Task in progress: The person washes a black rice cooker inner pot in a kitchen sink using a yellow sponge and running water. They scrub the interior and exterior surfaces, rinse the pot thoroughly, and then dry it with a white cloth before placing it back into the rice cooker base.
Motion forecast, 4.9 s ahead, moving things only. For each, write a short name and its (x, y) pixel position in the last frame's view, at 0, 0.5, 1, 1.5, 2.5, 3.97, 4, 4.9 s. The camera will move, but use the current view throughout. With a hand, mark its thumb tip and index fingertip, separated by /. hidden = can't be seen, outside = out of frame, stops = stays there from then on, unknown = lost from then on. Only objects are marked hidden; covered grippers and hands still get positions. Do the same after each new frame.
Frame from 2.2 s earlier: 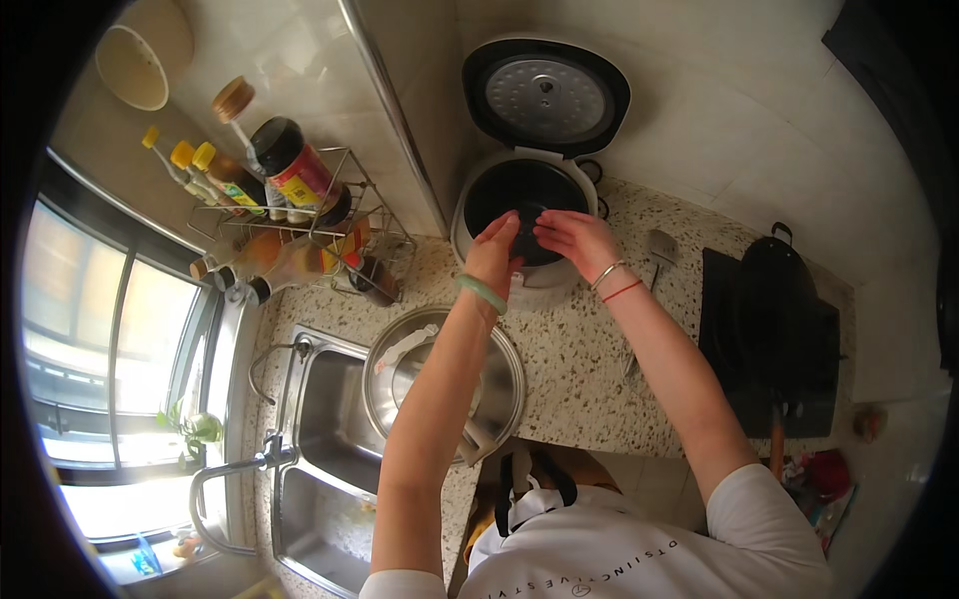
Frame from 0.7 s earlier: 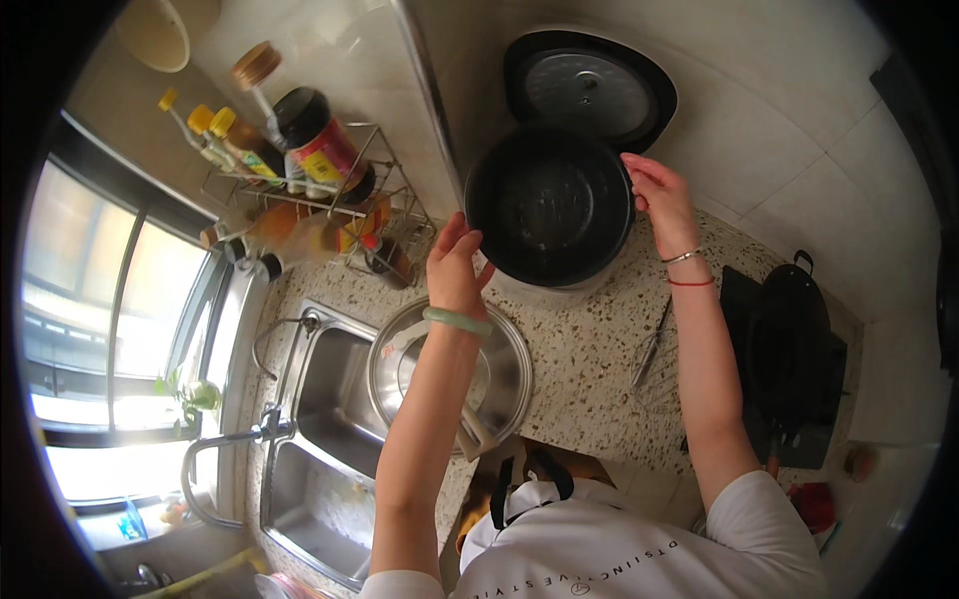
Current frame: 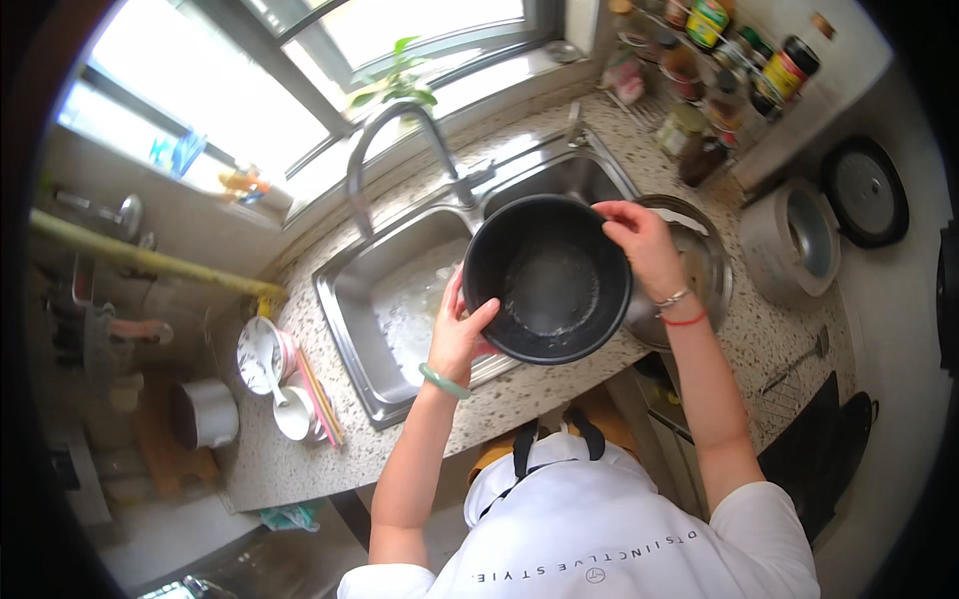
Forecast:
black rice cooker inner pot: (547, 279) (415, 289) (417, 273) (417, 270) (412, 274) (421, 288) (423, 285) (412, 284)
yellow sponge: hidden hidden hidden hidden (495, 336) (409, 292) (407, 291) (400, 330)
chrome faucet lever: (482, 174) (495, 165) (494, 163) (465, 165) stops
left hand: (497, 305)/(471, 265) (383, 328)/(362, 286) (381, 313)/(364, 273) (381, 306)/(363, 270) (377, 311)/(359, 272) (387, 320)/(373, 279) (388, 319)/(373, 278) (377, 316)/(361, 277)
right hand: (605, 224)/(595, 208) (505, 167)/(501, 182) (506, 155)/(505, 171) (471, 182)/(466, 193) (493, 315)/(499, 312) (416, 278)/(418, 266) (407, 276)/(411, 265) (405, 329)/(394, 321)

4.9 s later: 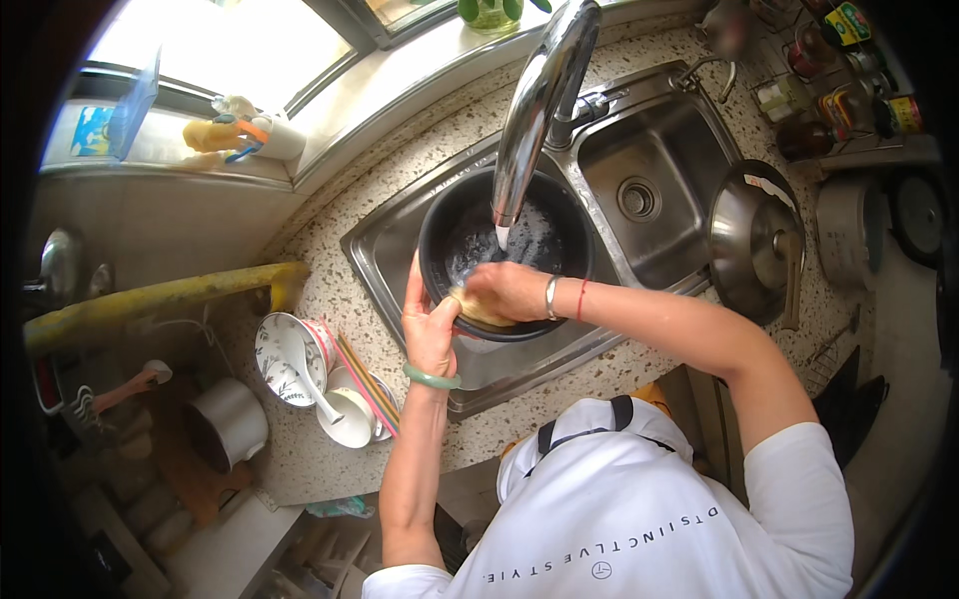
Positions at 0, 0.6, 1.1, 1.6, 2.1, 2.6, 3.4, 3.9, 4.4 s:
black rice cooker inner pot: (506, 255) (507, 255) (510, 246) (518, 241) (520, 257) (517, 298) (521, 288) (524, 281) (523, 297)
yellow sponge: (479, 307) (465, 282) (506, 271) (506, 271) (494, 283) (464, 309) (467, 303) stops
left hand: (461, 300)/(427, 246) (464, 299)/(431, 251) (469, 300)/(436, 247) (473, 292)/(442, 239) (472, 305)/(443, 249) (461, 344)/(435, 280) (469, 332)/(440, 270) (474, 329)/(444, 267) (473, 339)/(450, 275)
right hand: (486, 306)/(469, 295) (491, 301)/(466, 284) (531, 236)/(519, 225) (626, 96)/(626, 85) (507, 281)/(494, 255) (489, 317)/(483, 314) (456, 283)/(457, 277) (466, 307)/(461, 283) (556, 285)/(558, 278)

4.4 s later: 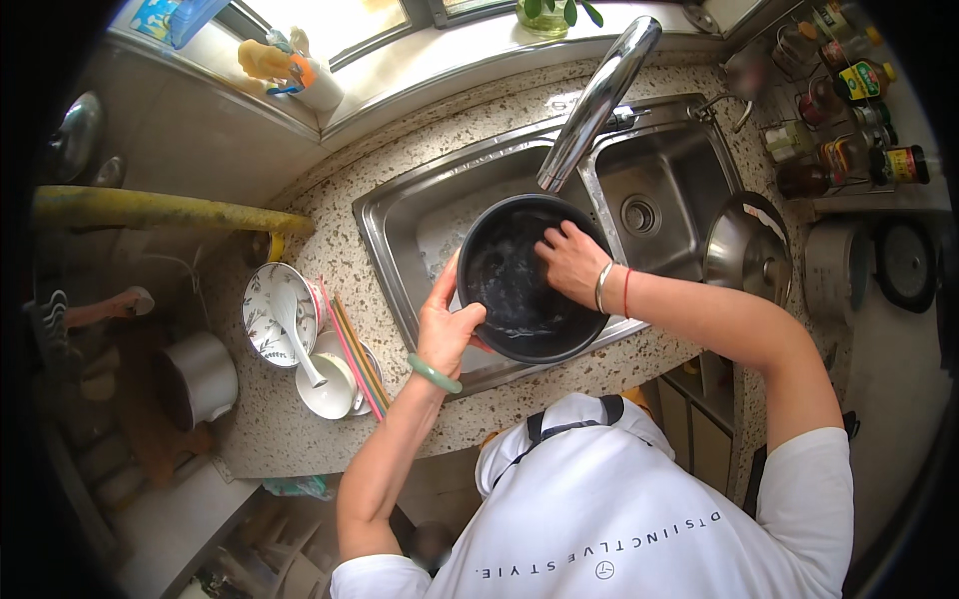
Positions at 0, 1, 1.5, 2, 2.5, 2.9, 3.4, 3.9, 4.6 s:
black rice cooker inner pot: (535, 279) (520, 267) (523, 276) (522, 273) (522, 277) (527, 276) (532, 287) (523, 274) (505, 264)
yellow sponge: (477, 279) (472, 282) (468, 280) (496, 251) (481, 324) (472, 254) (524, 342) (480, 254) (496, 241)
left hand: (481, 313)/(466, 247) (471, 302)/(448, 243) (467, 310)/(449, 250) (467, 311)/(447, 249) (458, 309)/(438, 251) (467, 316)/(445, 249) (466, 319)/(455, 249) (464, 311)/(439, 247) (451, 307)/(425, 244)
right hand: (561, 277)/(563, 272) (490, 295)/(484, 287) (480, 296)/(475, 293) (516, 257)/(511, 241) (475, 325)/(466, 305) (470, 232)/(474, 218) (534, 342)/(515, 332) (500, 252)/(498, 247) (500, 227)/(510, 210)

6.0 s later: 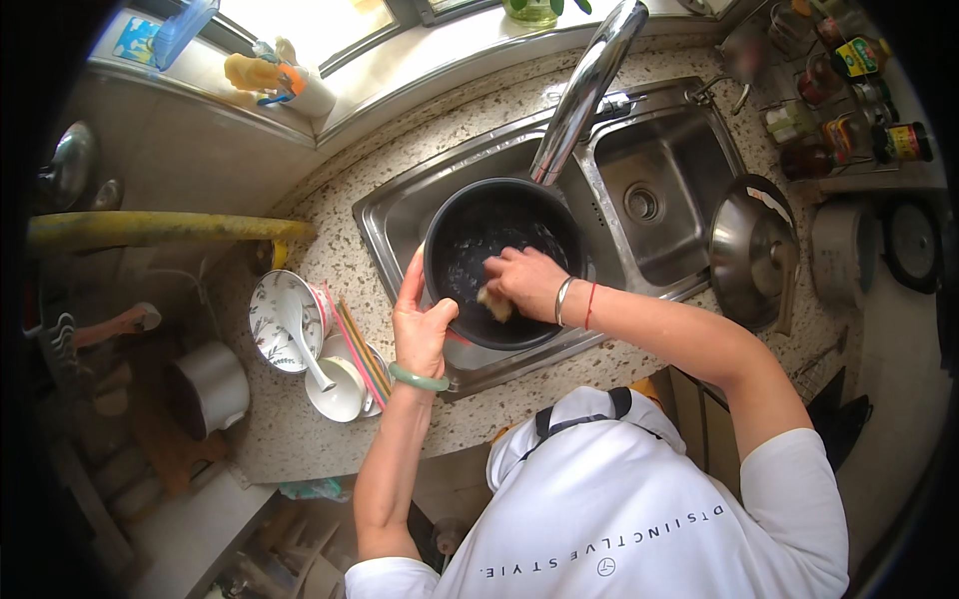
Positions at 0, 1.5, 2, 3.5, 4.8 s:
black rice cooker inner pot: (506, 264) (459, 241) (458, 237) (537, 279) (530, 301)
yellow sponge: (496, 301) hidden hidden hidden (533, 279)
left hand: (453, 305)/(428, 246) (447, 307)/(481, 255) (439, 306)/(451, 247) (477, 297)/(462, 231) (461, 303)/(467, 241)
right hand: (504, 296)/(497, 294) (476, 202)/(458, 204) (445, 232)/(435, 209) (488, 301)/(481, 297) (509, 232)/(509, 222)

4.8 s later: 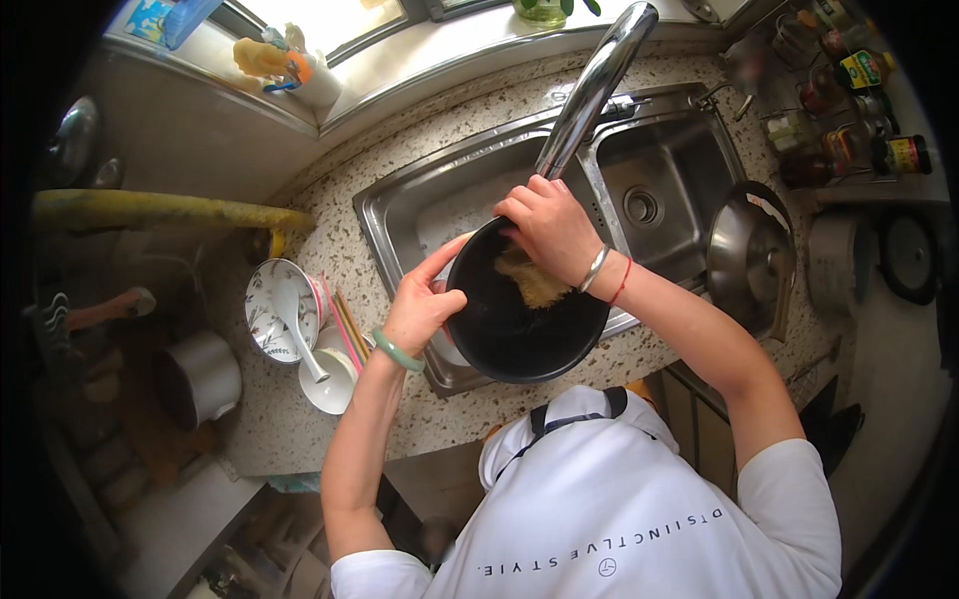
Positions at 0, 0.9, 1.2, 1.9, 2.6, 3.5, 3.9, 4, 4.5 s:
black rice cooker inner pot: (529, 298) (541, 279) (542, 279) (539, 284) (548, 284) (540, 282) (536, 284) stops
yellow sponge: (532, 276) (488, 293) hidden hidden hidden (515, 318) (577, 287) (576, 285) (565, 279)
left hand: (460, 297)/(468, 236) (479, 314)/(458, 245) (485, 316)/(474, 250) (481, 322)/(471, 257) (490, 311)/(475, 240) (473, 318)/(460, 245) stops
right hand: (511, 228)/(510, 218) (511, 307)/(502, 295) (504, 295)/(505, 289) (524, 298)/(513, 287) (501, 322)/(492, 315) (521, 307)/(509, 295) (533, 312)/(512, 295) (538, 324)/(520, 311) (530, 321)/(521, 312)

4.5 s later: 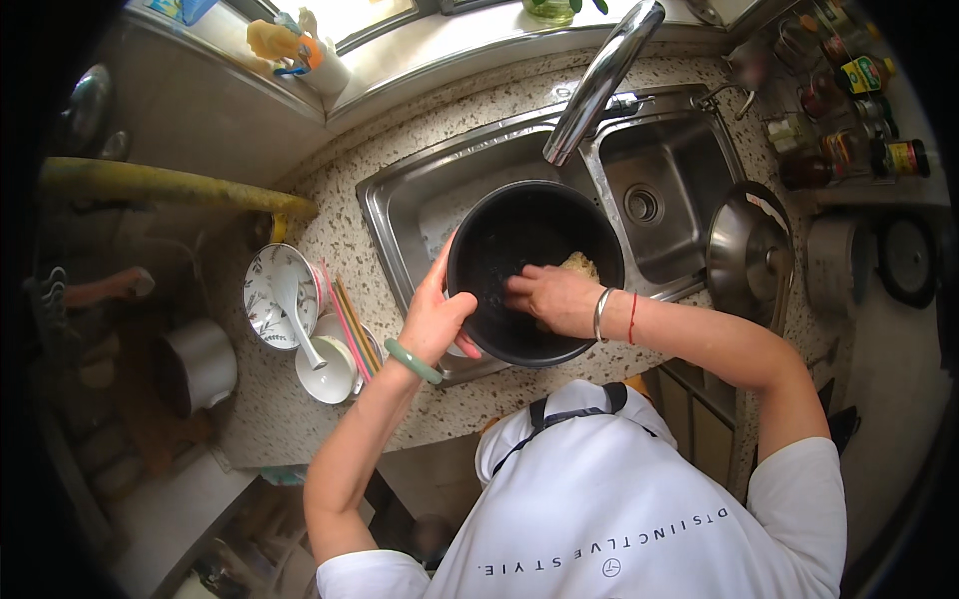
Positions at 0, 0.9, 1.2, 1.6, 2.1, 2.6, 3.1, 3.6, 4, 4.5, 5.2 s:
yellow sponge: (577, 268) (577, 268) (577, 268) (577, 268) (577, 268) (577, 268) (522, 257) (522, 254) (517, 270) (521, 271) (515, 245)
right hand: (531, 311)/(522, 303) (536, 305)/(503, 283) (532, 312)/(502, 305) (523, 315)/(502, 308) (520, 304)/(494, 294) (533, 309)/(512, 304) (527, 259)/(521, 238) (538, 265)/(530, 255) (525, 287)/(520, 281) (529, 294)/(522, 286) (523, 259)/(516, 253)

